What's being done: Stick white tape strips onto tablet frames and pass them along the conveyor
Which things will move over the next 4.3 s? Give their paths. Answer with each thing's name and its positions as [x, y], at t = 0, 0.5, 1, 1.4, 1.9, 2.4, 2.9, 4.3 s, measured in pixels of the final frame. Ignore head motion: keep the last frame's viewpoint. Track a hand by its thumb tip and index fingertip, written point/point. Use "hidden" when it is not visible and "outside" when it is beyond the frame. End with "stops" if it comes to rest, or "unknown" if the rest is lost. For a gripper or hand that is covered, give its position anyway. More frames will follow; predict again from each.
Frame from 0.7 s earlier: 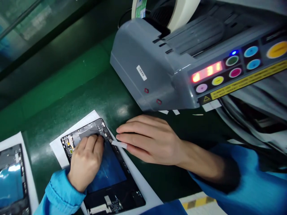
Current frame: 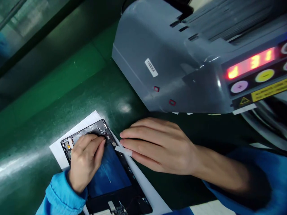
white tape strip: [124, 150] [124, 152] [115, 157] [113, 158] [113, 158] [112, 158] [114, 158] [107, 139]
left hand: [102, 143]/[104, 140] [102, 144]/[104, 139] [103, 145]/[105, 140] [103, 145]/[105, 140] [103, 146]/[106, 141] [103, 144]/[105, 141] [104, 144]/[105, 142] [103, 154]/[106, 141]
right hand: [128, 145]/[122, 144] [129, 146]/[122, 145] [116, 150]/[111, 138] [113, 152]/[107, 135] [115, 152]/[108, 138] [114, 151]/[108, 138] [115, 152]/[110, 141] [110, 140]/[105, 138]

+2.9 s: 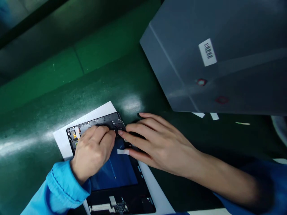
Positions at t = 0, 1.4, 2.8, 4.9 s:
white tape strip: [123, 152] [122, 131] [14, 127] [14, 127]
left hand: [113, 136]/[115, 134] [111, 147]/[115, 134] [64, 162]/[60, 156] unknown
right hand: [125, 146]/[120, 134] [122, 133]/[116, 130] [131, 160]/[124, 146] outside

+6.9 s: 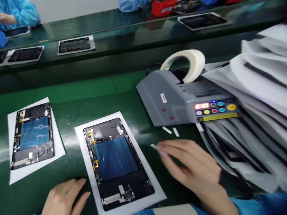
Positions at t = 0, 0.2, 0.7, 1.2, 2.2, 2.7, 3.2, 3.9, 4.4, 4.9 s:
white tape strip: [155, 147] [110, 143] [93, 128] [92, 130] [91, 128] [92, 129] stops
white tape strip: hidden hidden hidden hidden hidden hidden hidden hidden [207, 123] [155, 138]
left hand: [87, 193]/[88, 182] [94, 161]/[93, 156] [97, 147]/[96, 137] [98, 147]/[97, 137] [98, 148]/[98, 137] [97, 146]/[97, 137] [97, 147]/[97, 137] [96, 146]/[96, 134] [94, 144]/[95, 129] [94, 145]/[95, 135]
right hand: [158, 149]/[155, 150] [116, 142]/[112, 141] [97, 129]/[95, 130] [98, 133]/[95, 131] [98, 131]/[94, 129] [98, 134]/[95, 131] [98, 134]/[95, 131] [114, 155]/[105, 151] [199, 130]/[208, 120] unknown

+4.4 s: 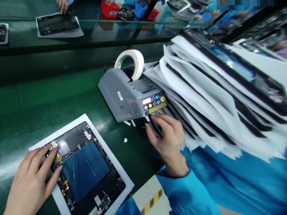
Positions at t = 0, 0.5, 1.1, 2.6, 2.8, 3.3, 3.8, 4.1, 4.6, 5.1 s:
white tape strip: [148, 118] [117, 141] [73, 174] [72, 179] [71, 181] [66, 177] [62, 166] [63, 164] stops
left hand: [58, 168]/[56, 149] [58, 170]/[57, 155] [64, 182]/[64, 169] [65, 181]/[66, 166] [65, 182]/[66, 167] [66, 185]/[66, 167] [66, 185]/[66, 167] [68, 186]/[67, 167] [68, 186]/[67, 167] [67, 184]/[65, 165]

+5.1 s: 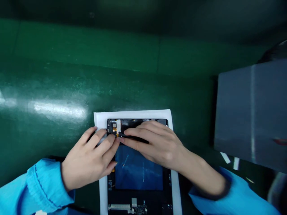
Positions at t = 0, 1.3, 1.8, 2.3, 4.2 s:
black tablet frame on white sheet: [139, 167] [130, 165] hidden hidden [27, 106]
white tape strip: [120, 140] hidden hidden hidden [23, 74]
left hand: [117, 160]/[119, 141] [111, 164]/[103, 158] unknown
right hand: [132, 140]/[121, 140] [162, 193]/[154, 175] unknown

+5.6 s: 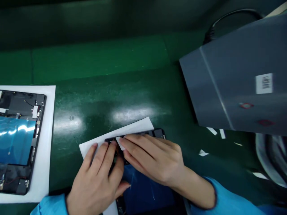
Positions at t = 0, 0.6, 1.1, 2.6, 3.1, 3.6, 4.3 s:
black tablet frame on white sheet: [146, 184] [146, 184] [146, 184] [146, 184] [149, 190] [147, 188] [147, 188]
white tape strip: hidden hidden hidden outside [171, 190] [135, 190] [135, 190]
left hand: [131, 182]/[122, 156] [130, 182]/[122, 155] [130, 181]/[122, 154] [122, 175]/[118, 144] [124, 184]/[119, 167] [126, 189]/[123, 169] [123, 188]/[119, 170]
right hand: [126, 146]/[120, 141] [124, 148]/[117, 143] [124, 149]/[117, 143] outside [191, 191]/[183, 185] [141, 184]/[127, 167] [142, 185]/[128, 168]

